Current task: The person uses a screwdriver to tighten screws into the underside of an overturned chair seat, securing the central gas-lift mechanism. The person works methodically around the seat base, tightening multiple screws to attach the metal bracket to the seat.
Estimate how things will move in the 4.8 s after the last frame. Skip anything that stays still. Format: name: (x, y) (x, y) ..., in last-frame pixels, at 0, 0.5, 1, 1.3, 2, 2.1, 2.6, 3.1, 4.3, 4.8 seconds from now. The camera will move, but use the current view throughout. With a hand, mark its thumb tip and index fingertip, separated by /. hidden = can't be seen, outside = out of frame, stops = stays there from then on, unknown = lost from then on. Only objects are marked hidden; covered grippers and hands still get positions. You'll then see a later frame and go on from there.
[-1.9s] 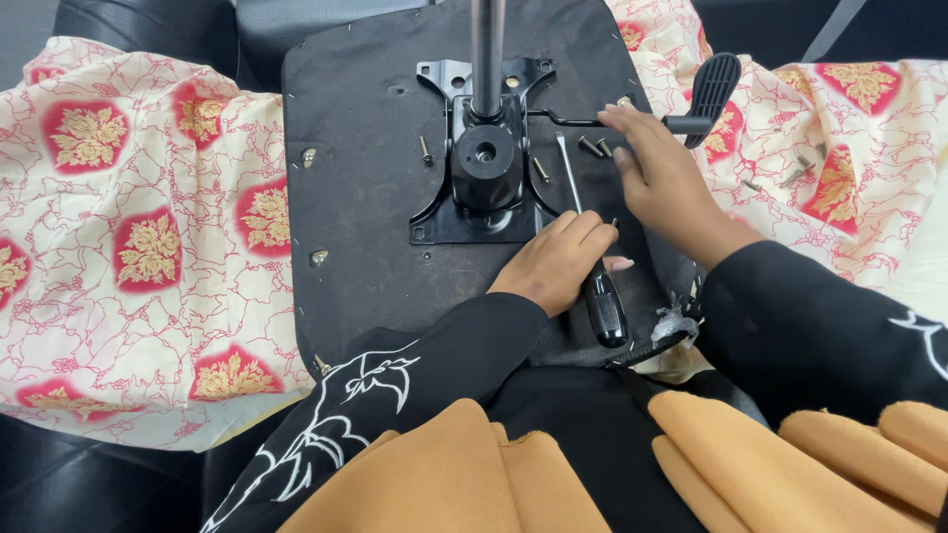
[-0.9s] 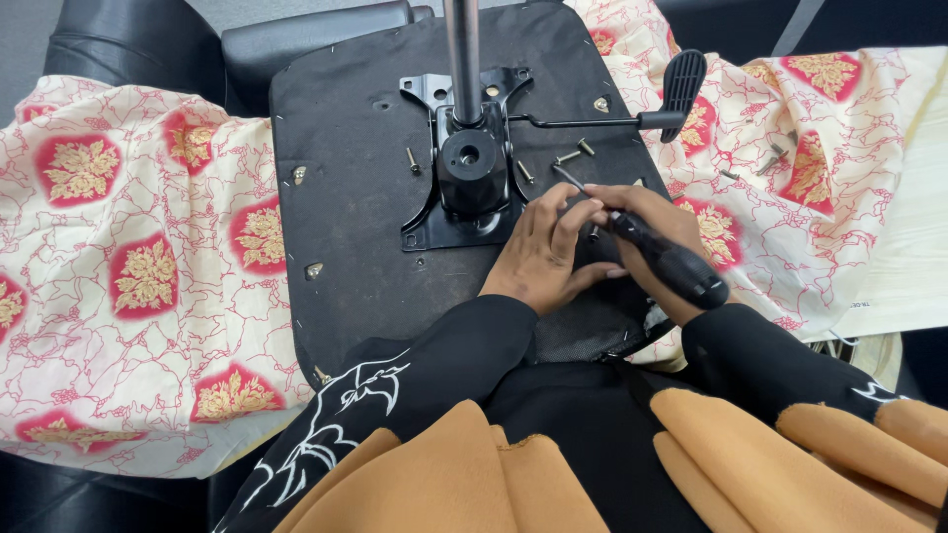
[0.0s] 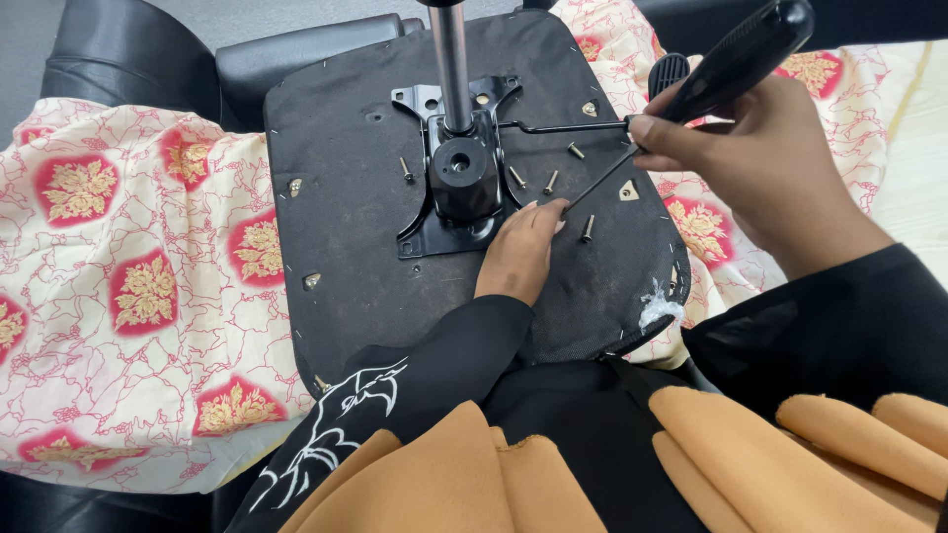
black-handled screwdriver: (678, 110) (671, 60) (665, 22) (664, 22) (658, 21) (658, 18) (659, 29) (655, 23) (618, 10) (632, 11)

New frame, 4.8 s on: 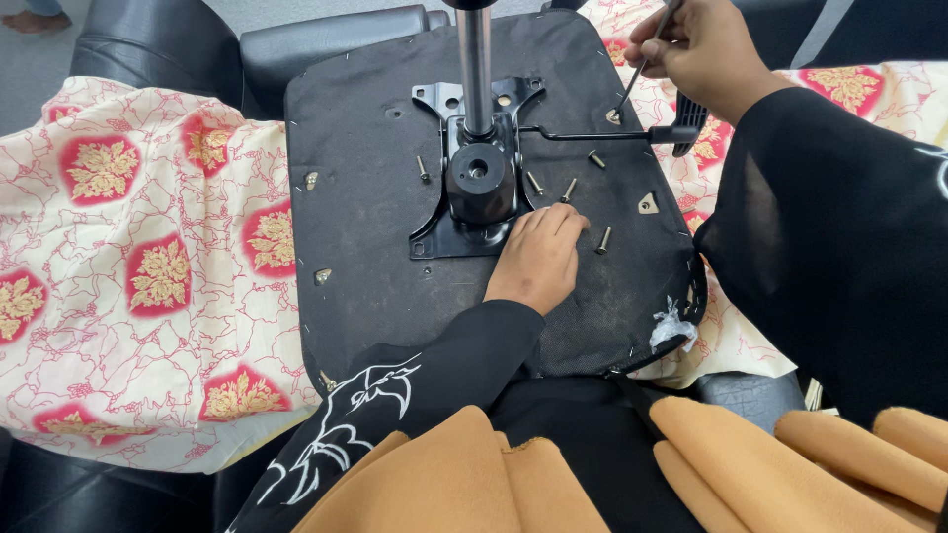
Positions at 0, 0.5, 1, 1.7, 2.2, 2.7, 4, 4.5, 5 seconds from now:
black-handled screwdriver: (665, 18) (659, 11) (663, 14) (642, 15) (640, 15) (634, 14) (666, 18) (664, 14) (655, 14)
right hand: (644, 43)/(641, 39) (629, 50)/(648, 52) (633, 57)/(635, 53) (624, 60)/(625, 58) (626, 84)/(615, 76) (742, 498)/(696, 448) (730, 527)/(692, 457) (733, 528)/(690, 460) (718, 522)/(693, 462)

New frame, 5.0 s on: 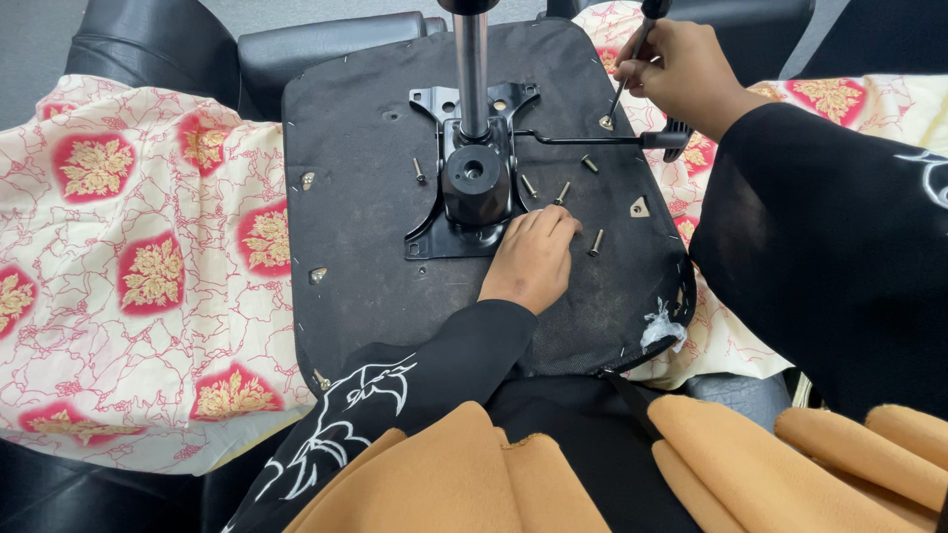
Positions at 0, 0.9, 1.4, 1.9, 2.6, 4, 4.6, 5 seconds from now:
black-handled screwdriver: (649, 21) (655, 16) (653, 14) (642, 8) (643, 12) (666, 22) outside (649, 13)
left hand: (564, 242)/(575, 229) (564, 243)/(576, 227) (566, 242)/(578, 227) (565, 240)/(577, 225) (568, 233)/(580, 219) outside outside outside
right hand: (710, 517)/(685, 458) (714, 508)/(687, 448) (727, 515)/(685, 454) (740, 516)/(686, 461) (737, 503)/(687, 459) (630, 78)/(638, 76) (625, 74)/(621, 66) (617, 79)/(628, 83)

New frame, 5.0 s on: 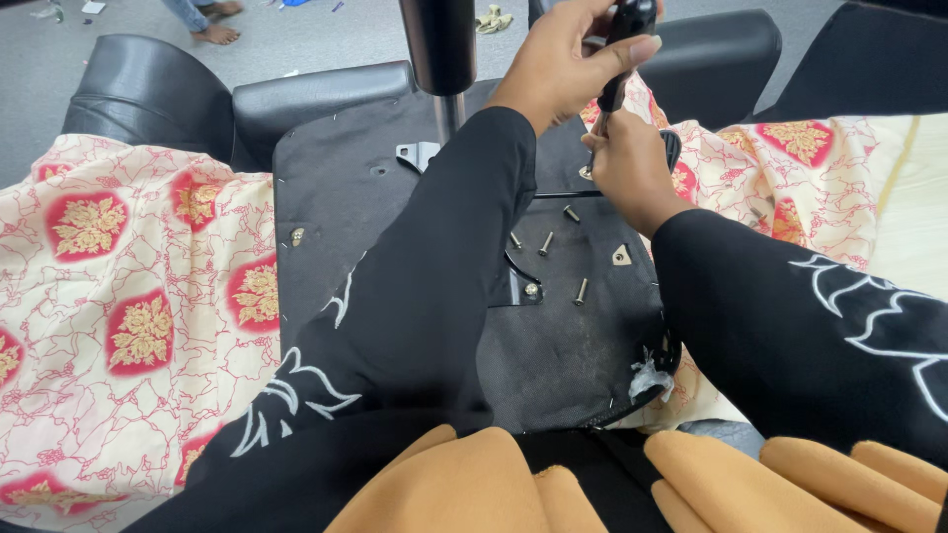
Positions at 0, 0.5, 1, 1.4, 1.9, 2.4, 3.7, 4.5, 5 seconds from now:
black-handled screwdriver: (616, 81) (612, 92) (622, 79) (615, 96) (631, 105) (594, 90) (568, 340) (540, 356) (542, 354)
silver screw: (581, 292) (581, 292) (581, 292) (581, 292) (581, 292) (581, 292) hidden hidden (622, 269)
left hand: (658, 45)/(650, 5) (648, 84)/(638, 41) (663, 58)/(639, 39) (662, 99)/(646, 72) (695, 82)/(656, 78) (646, 48)/(615, 55) (581, 346)/(625, 340) (566, 351)/(561, 320) (559, 353)/(568, 317)
right hand: (591, 137)/(602, 140) (592, 155)/(594, 150) (592, 144)/(588, 141) (590, 151)/(594, 147) (578, 152)/(585, 128) (591, 149)/(594, 145) (600, 286)/(618, 250) (560, 280)/(542, 255) (617, 269)/(623, 261)

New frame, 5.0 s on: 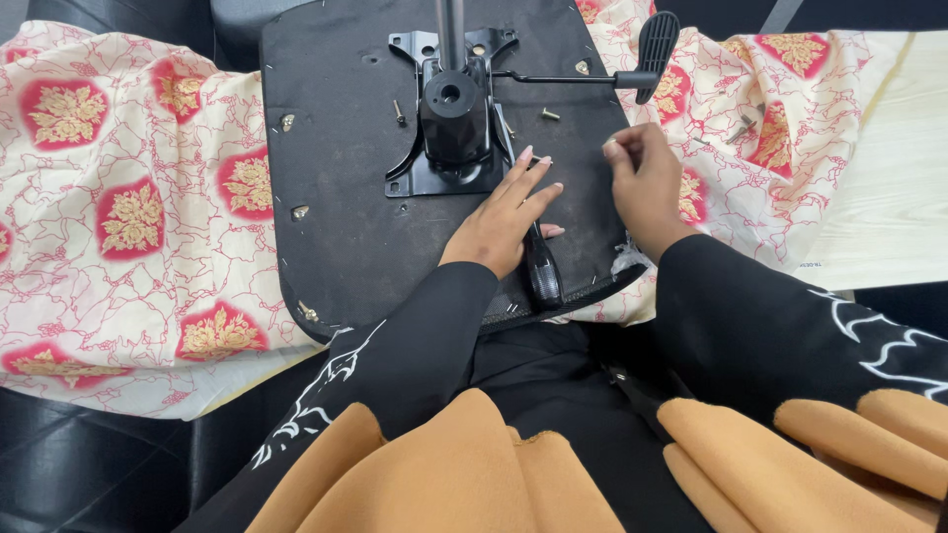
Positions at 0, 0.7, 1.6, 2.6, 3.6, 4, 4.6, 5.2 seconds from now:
left hand: (548, 226)/(557, 188) (548, 223)/(559, 194) (549, 221)/(552, 191) (552, 224)/(548, 198) (530, 220)/(549, 196) (534, 221)/(549, 197) (543, 222)/(549, 196) (533, 223)/(548, 199)
right hand: (607, 147)/(613, 139) (624, 136)/(619, 124) (600, 137)/(625, 140) (736, 506)/(686, 438) (743, 505)/(694, 446) (726, 504)/(683, 441) (749, 516)/(691, 453) (716, 473)/(694, 426)

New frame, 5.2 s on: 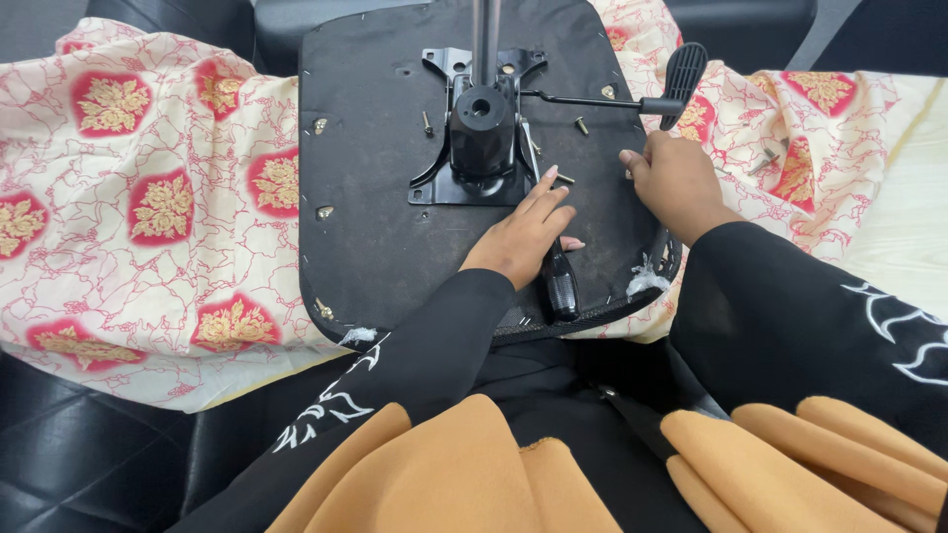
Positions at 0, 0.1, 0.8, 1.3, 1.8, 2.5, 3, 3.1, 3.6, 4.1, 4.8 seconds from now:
black-handled screwdriver: (551, 240) (551, 240) (551, 240) (604, 246) (678, 195) (712, 120) (708, 66) (708, 55) (709, 49) (708, 47) (689, 67)
left hand: (552, 234)/(569, 211) (552, 236)/(568, 213) (556, 237)/(565, 213) (639, 236)/(620, 212) (726, 185)/(693, 180) (745, 142)/(715, 87) (730, 74)/(713, 16) (721, 64)/(708, 8) (723, 53)/outside (734, 58)/outside (706, 81)/(691, 45)
right hand: (722, 489)/(702, 439) (719, 486)/(698, 436) (712, 469)/(686, 423) (722, 462)/(697, 420) (744, 467)/(722, 427) (748, 462)/(732, 425) (742, 410)/(727, 378) (739, 394)/(725, 363) (692, 259)/(683, 237) (659, 139)/(654, 124) (651, 141)/(656, 123)

